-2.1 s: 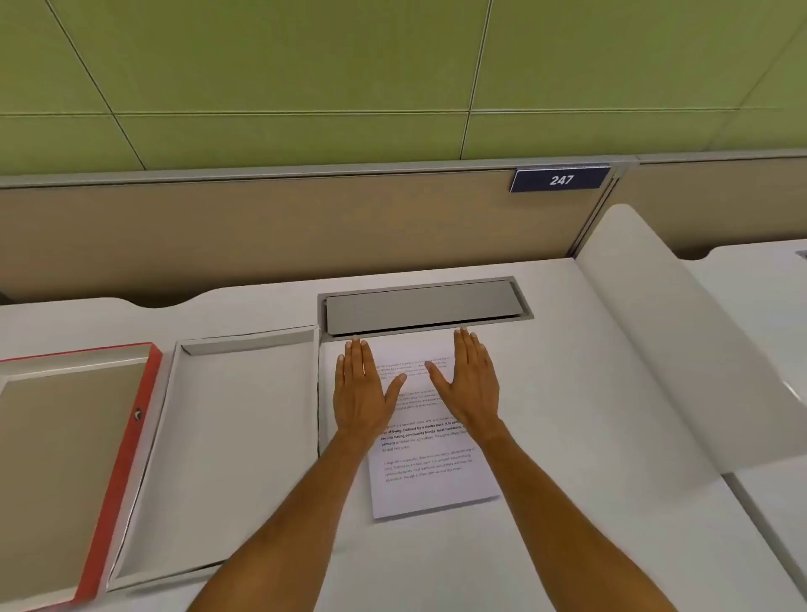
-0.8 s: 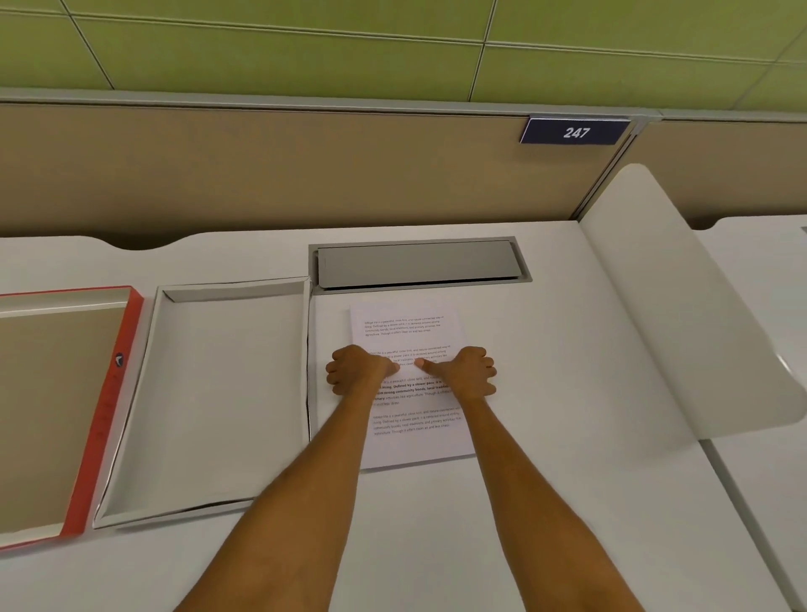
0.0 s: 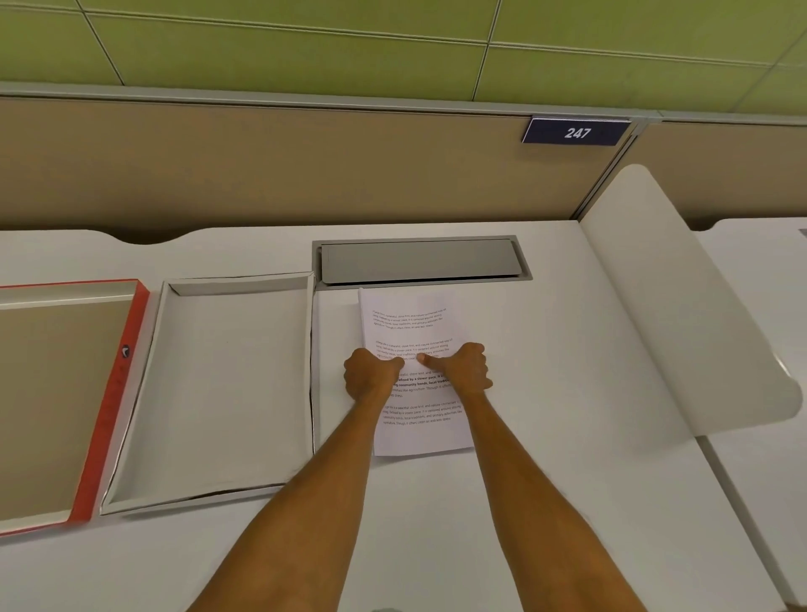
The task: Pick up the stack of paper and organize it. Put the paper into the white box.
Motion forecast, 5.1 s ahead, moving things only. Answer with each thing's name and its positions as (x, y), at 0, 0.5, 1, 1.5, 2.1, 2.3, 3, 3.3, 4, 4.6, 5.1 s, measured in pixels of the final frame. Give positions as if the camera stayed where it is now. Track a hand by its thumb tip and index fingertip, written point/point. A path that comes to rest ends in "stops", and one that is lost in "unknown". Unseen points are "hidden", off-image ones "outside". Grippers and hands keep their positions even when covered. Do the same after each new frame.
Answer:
stack of printed paper: (415, 371) (417, 369) (443, 313) (445, 321) (442, 320) (436, 317) (370, 348) (308, 358) (216, 373) stops
left hand: (402, 358)/(382, 362) (404, 352)/(375, 351) (417, 324)/(387, 319) (420, 335)/(384, 316) (411, 332)/(381, 307) (409, 324)/(380, 309) (349, 338)/(326, 336) (293, 350)/(271, 348) (205, 367)/(185, 364) (208, 370)/(191, 366) (210, 373)/(190, 369)
right hand: (420, 354)/(467, 353) (431, 360)/(465, 355) (457, 320)/(496, 314) (453, 332)/(498, 315) (443, 332)/(492, 312) (442, 324)/(487, 315) (385, 334)/(426, 327) (329, 343)/(370, 334) (246, 365)/(288, 346) (249, 366)/(284, 349) (252, 369)/(287, 352)

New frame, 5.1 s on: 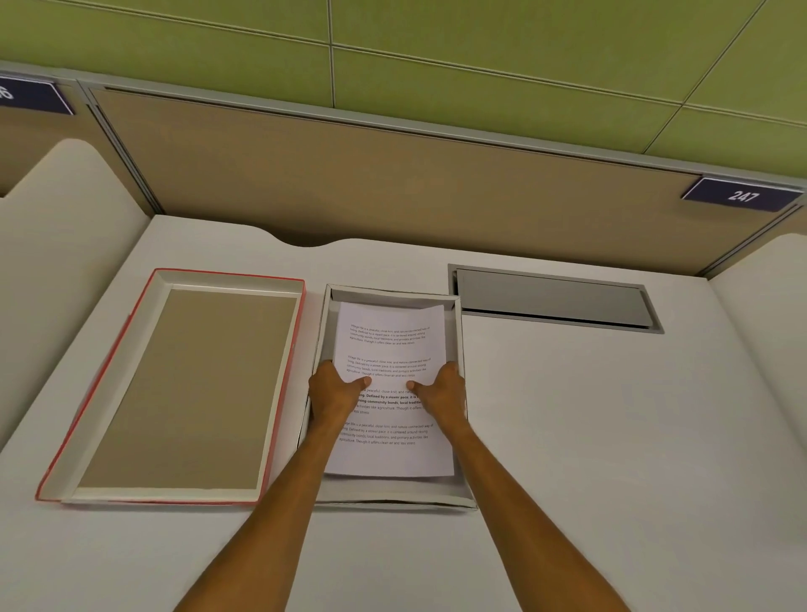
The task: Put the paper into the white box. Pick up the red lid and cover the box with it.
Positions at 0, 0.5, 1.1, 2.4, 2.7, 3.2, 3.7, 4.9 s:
left hand: (370, 380)/(348, 373) (371, 381)/(341, 373) (375, 378)/(343, 370) (398, 447)/(390, 441) (396, 445)/(389, 444) (392, 435)/(387, 443) (389, 445)/(388, 455) (117, 403)/(90, 393)
right hand: (408, 384)/(437, 371) (412, 384)/(438, 376) (401, 378)/(441, 365) (391, 324)/(400, 299) (387, 331)/(395, 309) (383, 334)/(393, 308) (383, 331)/(393, 305) (283, 413)/(282, 409)

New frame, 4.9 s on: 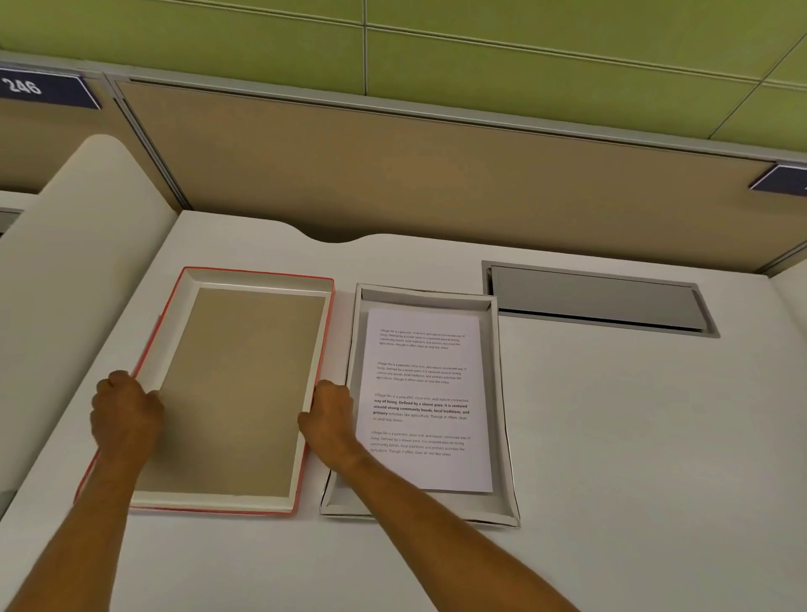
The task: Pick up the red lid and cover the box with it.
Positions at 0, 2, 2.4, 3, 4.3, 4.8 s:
red box lid: (224, 386) (274, 352) (316, 357) (430, 405) stops
left hand: (149, 406)/(124, 396) (233, 334)/(236, 333) (270, 360)/(296, 389) (337, 375)/(333, 353) (354, 373)/(339, 352) (409, 386)/(382, 346)
right hand: (315, 420)/(314, 416) (281, 289)/(294, 287) (359, 283)/(350, 278) (531, 345)/(506, 356) (504, 369)/(503, 371) (450, 390)/(480, 350)

